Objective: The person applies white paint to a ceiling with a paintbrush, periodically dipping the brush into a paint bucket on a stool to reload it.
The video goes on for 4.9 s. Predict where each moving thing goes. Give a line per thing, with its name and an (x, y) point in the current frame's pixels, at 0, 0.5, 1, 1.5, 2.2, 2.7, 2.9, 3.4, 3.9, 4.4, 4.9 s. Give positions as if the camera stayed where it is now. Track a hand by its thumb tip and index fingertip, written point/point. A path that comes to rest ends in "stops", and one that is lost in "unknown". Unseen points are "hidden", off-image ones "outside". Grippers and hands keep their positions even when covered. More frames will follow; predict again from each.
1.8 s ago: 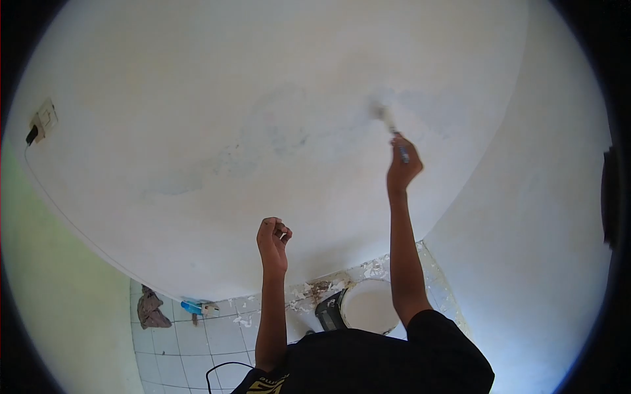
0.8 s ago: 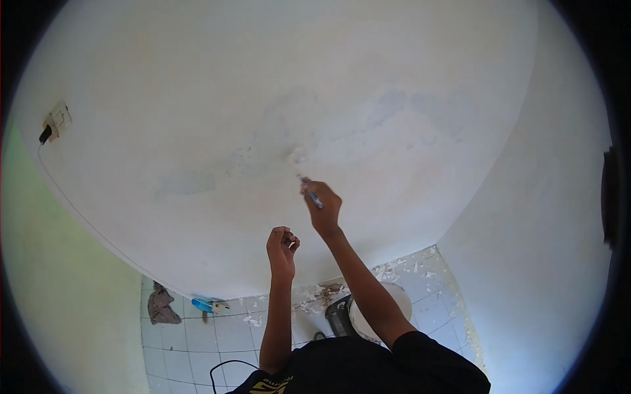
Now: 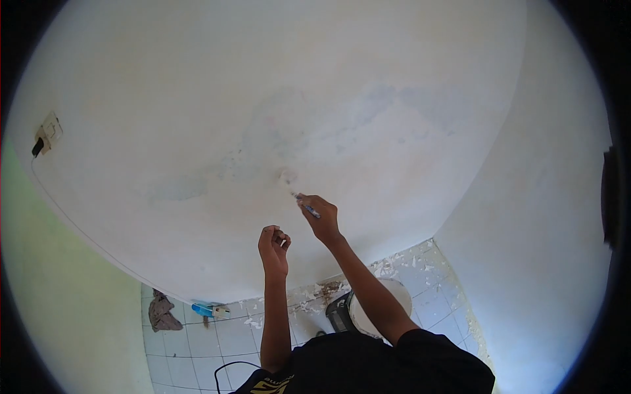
paintbrush with blue patterned handle: (296, 195) (376, 151) (344, 146) (331, 161) (373, 140) (388, 101) (413, 89) (411, 91) (358, 128) (381, 133) (298, 171)
left hand: (270, 228)/(276, 230) (255, 235)/(261, 236) (252, 238)/(259, 239) unknown
right hand: (302, 206)/(302, 203) (380, 161)/(378, 157) (352, 162)/(350, 155) (342, 174)/(340, 171) (380, 152)/(380, 149) (391, 114)/(392, 108) (421, 100)/(420, 94) (418, 101)/(418, 96) (370, 140)/(370, 133) (388, 148)/(387, 144) (308, 183)/(308, 179)

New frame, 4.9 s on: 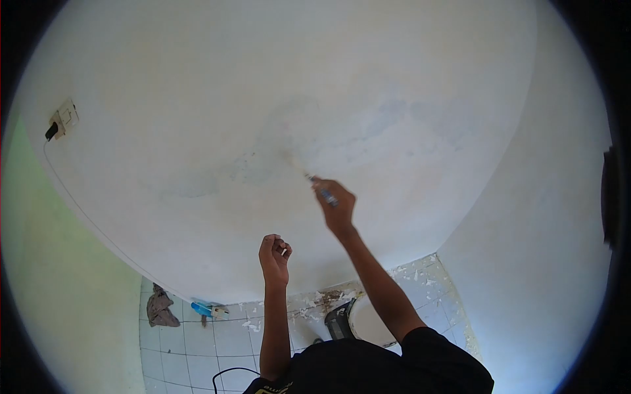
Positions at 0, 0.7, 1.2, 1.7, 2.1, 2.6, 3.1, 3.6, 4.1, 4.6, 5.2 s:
paintbrush with blue patterned handle: (310, 177) (326, 169) (360, 151) (337, 160) (309, 169) (326, 169) (323, 170) (321, 132) (313, 196) (336, 154) (376, 139)
left hand: (270, 237)/(277, 240) (262, 233)/(268, 235) (267, 232)/(273, 234) (265, 235)/(271, 237) (262, 233)/(268, 235) (262, 233)/(268, 235) (254, 236)/(261, 238) (252, 240)/(258, 242) (252, 238)/(258, 239) (241, 242)/(247, 244) (259, 246)/(264, 250)
right hand: (318, 189)/(319, 185) (334, 182)/(333, 179) (358, 165)/(358, 161) (348, 170)/(348, 167) (312, 182)/(313, 179) (331, 180)/(332, 176) (327, 181)/(330, 180) (327, 145)/(327, 138) (325, 203)/(322, 195) (335, 170)/(336, 166) (371, 155)/(374, 151)

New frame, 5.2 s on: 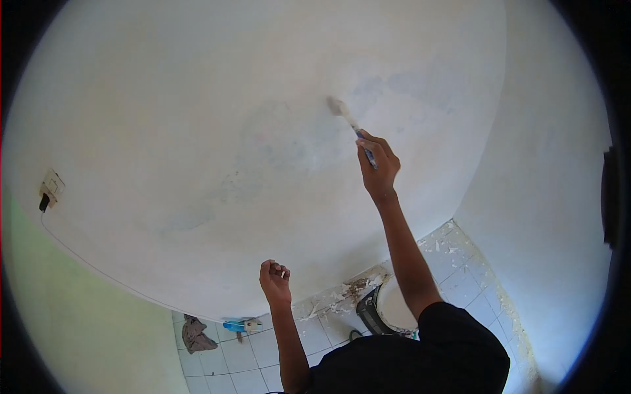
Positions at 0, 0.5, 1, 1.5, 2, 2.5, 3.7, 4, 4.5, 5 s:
paintbrush with blue patterned handle: (355, 128) (295, 201) (342, 157) (342, 228) (406, 242) (396, 244) (324, 199) (318, 191) (334, 140) (320, 148)
left hand: (266, 263)/(272, 264) (277, 264)/(281, 266) (265, 268)/(269, 270) (342, 251)/(350, 245) (403, 266)/(409, 263) (379, 274)/(385, 272) unknown
right hand: (354, 146)/(355, 142) (300, 213)/(299, 207) (343, 168)/(344, 167) (357, 231)/(358, 229) (423, 244)/(418, 242) (416, 246)/(413, 246) (340, 207)/(341, 202) (331, 200)/(332, 197) (342, 153)/(339, 147) (331, 160)/(326, 153)

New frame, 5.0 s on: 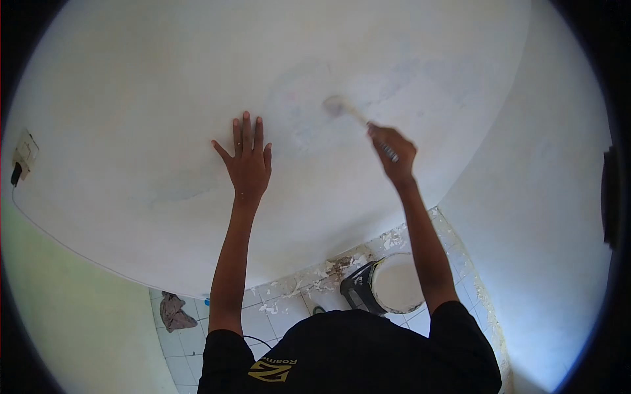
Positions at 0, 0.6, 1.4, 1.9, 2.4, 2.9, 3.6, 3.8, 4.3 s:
paintbrush with blue patterned handle: (365, 124) (328, 171) (299, 184) (334, 166) (416, 144) (420, 121) (448, 202) (436, 258) (404, 283)
left hand: (269, 143)/(259, 118) (245, 192)/(229, 165) (254, 204)/(258, 202) (260, 218)/(267, 223) (337, 227)/(340, 231) (327, 242)/(330, 246) (371, 244)/(372, 242) (381, 268)/(377, 267) (387, 305)/(378, 287)
right hand: (374, 139)/(372, 131) (334, 184)/(334, 182) (312, 195)/(310, 191) (340, 179)/(341, 178) (415, 154)/(419, 149) (416, 130)/(419, 126) (457, 206)/(455, 204) (439, 257)/(438, 257) (405, 283)/(404, 282)

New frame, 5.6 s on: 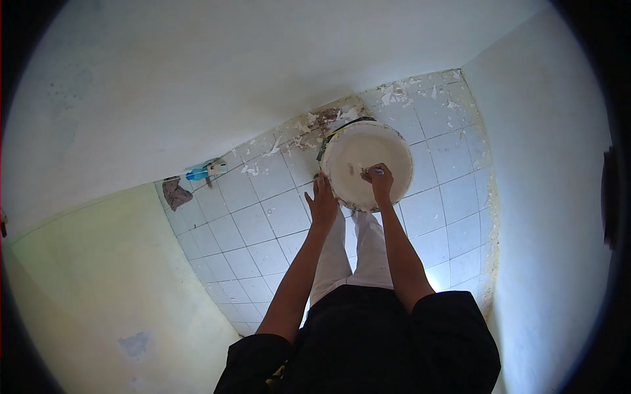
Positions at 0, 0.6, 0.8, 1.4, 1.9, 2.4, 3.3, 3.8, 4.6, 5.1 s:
paintbrush with blue patterned handle: (365, 170) (361, 177) (361, 173) (369, 174) (366, 178) (378, 171) hidden hidden hidden hidden
left hand: (337, 199)/(324, 176) (336, 198)/(324, 176) (337, 199)/(324, 177) (337, 198)/(324, 176) (337, 197)/(325, 176) (333, 197)/(323, 178) (144, 121)/(175, 92) (84, 114)/(98, 98) (75, 120)/(86, 105) (82, 114)/(94, 102)
right hand: (370, 168)/(369, 169) (362, 172)/(363, 172) (361, 180)/(364, 171) (373, 168)/(376, 172) (368, 170)/(371, 170) (383, 169)/(382, 167) unknown

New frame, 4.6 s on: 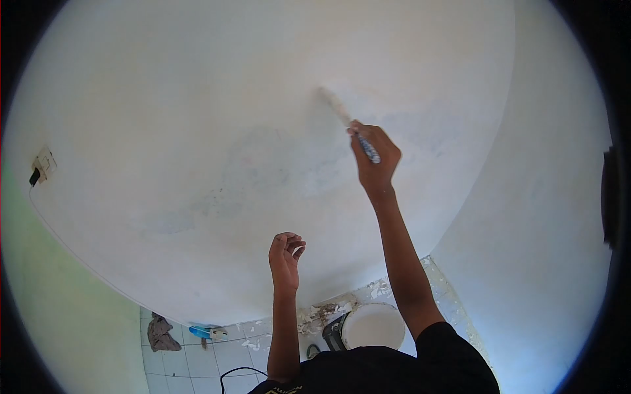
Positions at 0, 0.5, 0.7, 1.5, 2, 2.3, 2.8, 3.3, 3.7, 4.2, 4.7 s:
paintbrush with blue patterned handle: (349, 122) (395, 118) (348, 137) (351, 115) (345, 110) (303, 154) (327, 137) (362, 135) (310, 170) (325, 149) (308, 152)
left hand: (282, 238)/(291, 237) (290, 239)/(299, 239) (298, 236)/(306, 236) (288, 244)/(297, 244) (278, 242)/(286, 242) (267, 239)/(275, 239) (254, 234)/(263, 235) (250, 234)/(259, 235) (261, 235)/(269, 236) (263, 238)/(270, 239) (260, 239)/(267, 241)
right hand: (354, 132)/(356, 126) (395, 128)/(399, 121) (349, 149)/(351, 141) (352, 131)/(354, 121) (346, 123)/(345, 116) (309, 171)/(305, 161) (330, 150)/(329, 143) (366, 145)/(367, 139) (314, 179)/(314, 171) (323, 164)/(325, 156) (309, 161)/(312, 155)

